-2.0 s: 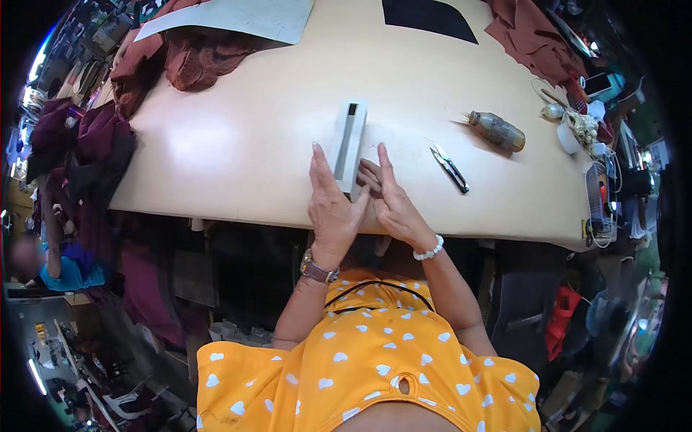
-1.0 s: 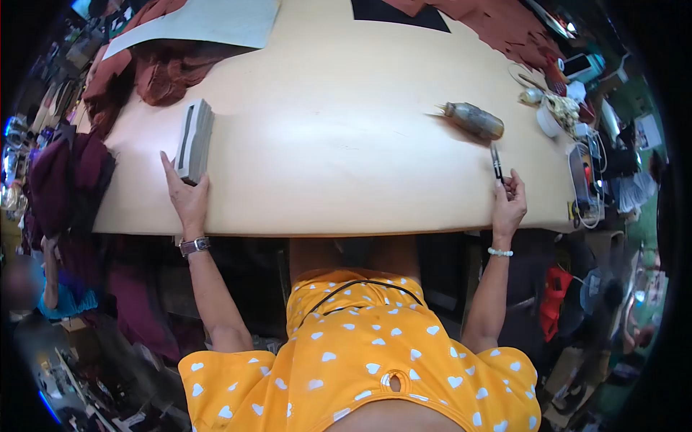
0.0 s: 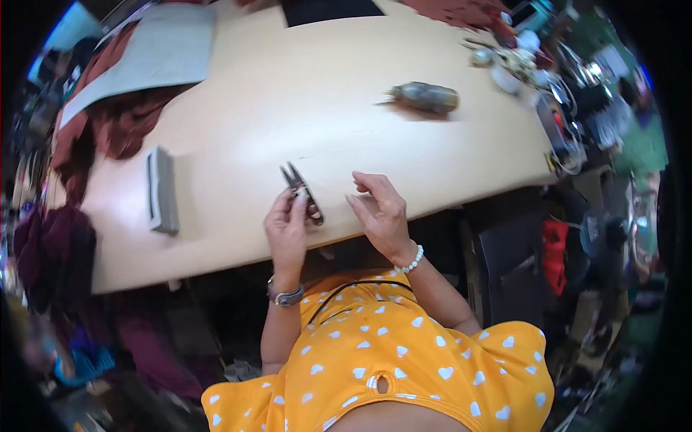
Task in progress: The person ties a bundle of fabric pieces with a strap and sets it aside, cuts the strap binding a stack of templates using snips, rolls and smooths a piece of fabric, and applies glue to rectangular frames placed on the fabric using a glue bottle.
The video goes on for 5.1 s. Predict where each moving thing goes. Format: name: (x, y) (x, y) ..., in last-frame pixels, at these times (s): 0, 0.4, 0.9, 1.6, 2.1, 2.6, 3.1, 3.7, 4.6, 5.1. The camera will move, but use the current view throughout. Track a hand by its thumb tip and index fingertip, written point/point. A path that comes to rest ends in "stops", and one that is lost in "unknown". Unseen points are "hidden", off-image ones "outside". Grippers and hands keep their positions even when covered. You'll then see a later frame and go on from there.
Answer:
black thread snips: (302, 193) (343, 179) (333, 178) (534, 142) (554, 101) hidden hidden hidden hidden hidden
left hand: (302, 195)/(303, 185) (338, 185)/(334, 174) (332, 185)/(326, 168) (389, 190)/(372, 156) (388, 190)/(387, 175) (387, 188)/(388, 177) (387, 190)/(388, 179) (219, 292)/(201, 291) (184, 278)/(157, 291) (166, 207)/(133, 212)
right hand: (349, 198)/(355, 173) (362, 201)/(366, 180) (488, 173)/(495, 167) (537, 155)/(537, 146) (560, 104)/(561, 99) (560, 94)/(557, 90) (519, 84)/(522, 74) (284, 230)/(277, 218) (284, 230)/(277, 223) (285, 229)/(280, 223)

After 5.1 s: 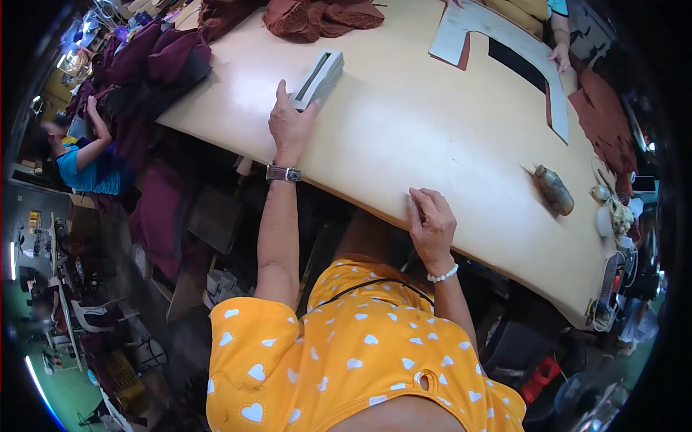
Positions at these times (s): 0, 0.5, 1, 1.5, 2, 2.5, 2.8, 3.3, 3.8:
grey fabric piece with tan backing: (244, 166) (244, 166) (239, 171) (450, 198) (461, 196) (473, 208) (480, 215) (500, 179) (464, 182)
left hand: (317, 103)/(280, 81) (224, 167)/(215, 172) (239, 185)/(235, 187) (426, 256)/(429, 210) (444, 185)/(459, 188) (426, 182)/(423, 168) (442, 194)/(442, 149) (448, 133)/(453, 131) (465, 227)/(475, 191)
right hand: (414, 201)/(415, 193) (412, 199)/(412, 190) (413, 199)/(413, 191) (464, 202)/(471, 185) (460, 217)/(477, 200) (527, 223)/(527, 213) (528, 232)/(539, 228) (535, 232)/(541, 217) (468, 225)/(472, 212)

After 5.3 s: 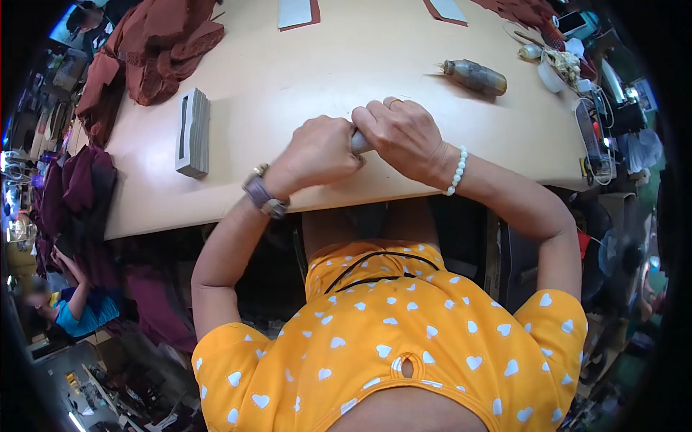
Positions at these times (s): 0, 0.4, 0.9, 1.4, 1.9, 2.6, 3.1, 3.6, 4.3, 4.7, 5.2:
grey fabric piece with tan backing: (360, 140) (367, 132) (369, 135) (378, 133) (383, 140) (373, 104) (377, 108) (385, 140) (387, 139) (392, 134) (372, 147)
left hand: (349, 144)/(344, 138) (357, 135)/(344, 125) (352, 144)/(346, 140) (355, 135)/(350, 128) (364, 142)/(358, 133) (355, 102)/(369, 112) (336, 82)/(346, 80) (304, 176)/(337, 160) (347, 154)/(330, 126) (345, 164)/(323, 135) (247, 180)/(224, 166)
right hand: (373, 131)/(372, 126) (383, 145)/(382, 134) (384, 136)/(385, 127) (380, 138)/(390, 127) (397, 141)/(396, 134) (398, 122)/(430, 77) (424, 114)/(414, 98) (469, 139)/(450, 120) (423, 132)/(438, 107) (337, 157)/(340, 123) (483, 130)/(504, 121)

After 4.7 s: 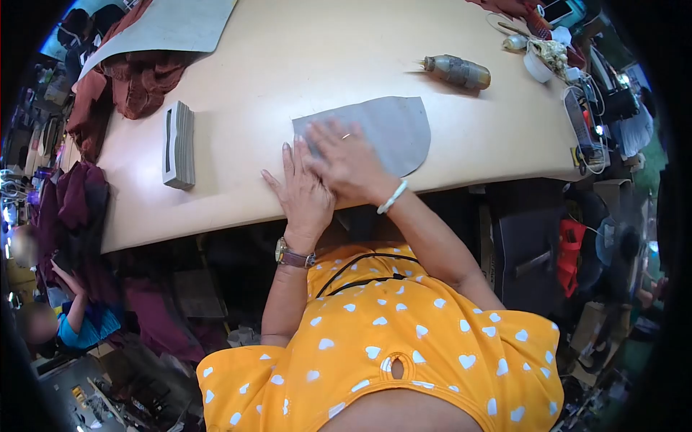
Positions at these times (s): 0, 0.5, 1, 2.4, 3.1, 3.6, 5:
smaller stack of grey rectangular frames: hidden hidden hidden (168, 135) (353, 142) (358, 136) (569, 218)
grey fabric piece with tan backing: (370, 136) (357, 148) stops
left hand: (327, 169)/(304, 141) (232, 190)/(208, 177) (174, 131)/(154, 137) (177, 142)/(151, 132) (323, 159)/(324, 117) (304, 146)/(307, 130) (366, 190)/(396, 178)
right hand: (318, 162)/(319, 128) (467, 125)/(488, 115) (417, 122)/(424, 100) (418, 121)/(425, 98) (381, 138)/(372, 127) (407, 128)/(395, 120) (531, 219)/(526, 213)

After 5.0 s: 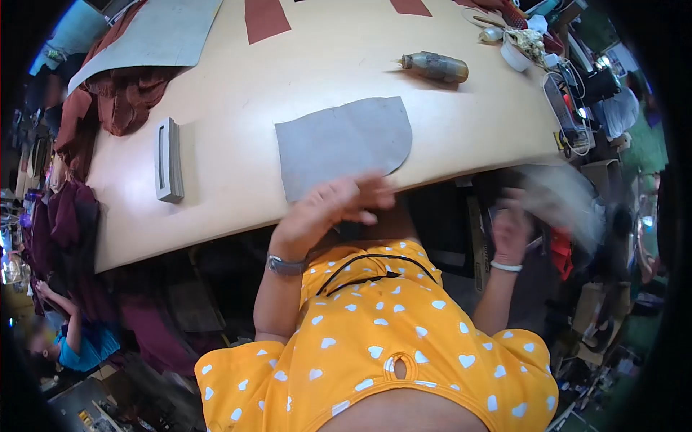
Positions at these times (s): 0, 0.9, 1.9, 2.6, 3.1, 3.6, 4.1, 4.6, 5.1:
smaller stack of grey rectangular frames: (557, 200) (406, 170) (550, 196) (451, 216) (347, 142) (350, 141) (342, 138) stops
brown glue bottle: (436, 67) (436, 67) (436, 67) (436, 67) (436, 67) (436, 67) (432, 66) (428, 98) (420, 92)
left hand: (351, 187)/(380, 173) (419, 219)/(414, 169) (353, 176)/(338, 145) (346, 169)/(336, 147) (308, 163)/(297, 125) (318, 167)/(311, 149) (325, 181)/(303, 138) (326, 180)/(292, 143) (322, 182)/(287, 148)
right hand: (519, 204)/(514, 199) (454, 195)/(437, 186) (507, 215)/(498, 199) (478, 225)/(470, 224) (392, 138)/(375, 125) (378, 121)/(370, 95) (445, 83)/(443, 54) (458, 98)/(458, 84) (445, 87)/(448, 82)

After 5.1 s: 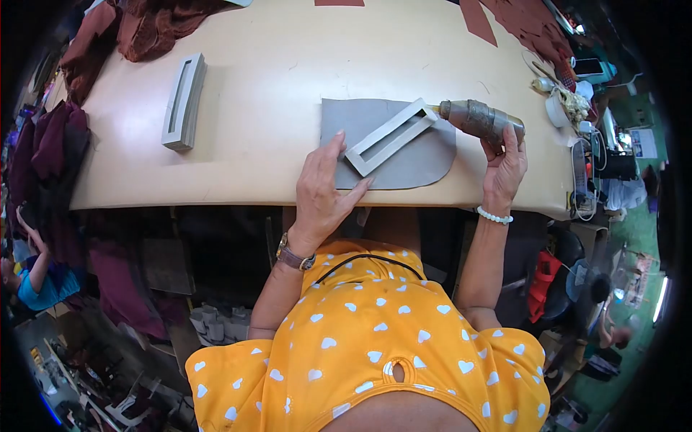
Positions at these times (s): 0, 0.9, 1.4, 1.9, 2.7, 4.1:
brown glue bottle: (482, 121) (478, 117) (478, 115) (470, 120) (419, 165) (439, 177)
right hand: (509, 128)/(510, 123) (501, 119)/(505, 121) (501, 117)/(505, 119) (493, 121)/(500, 118) (448, 162)/(456, 149) (460, 180)/(475, 166)

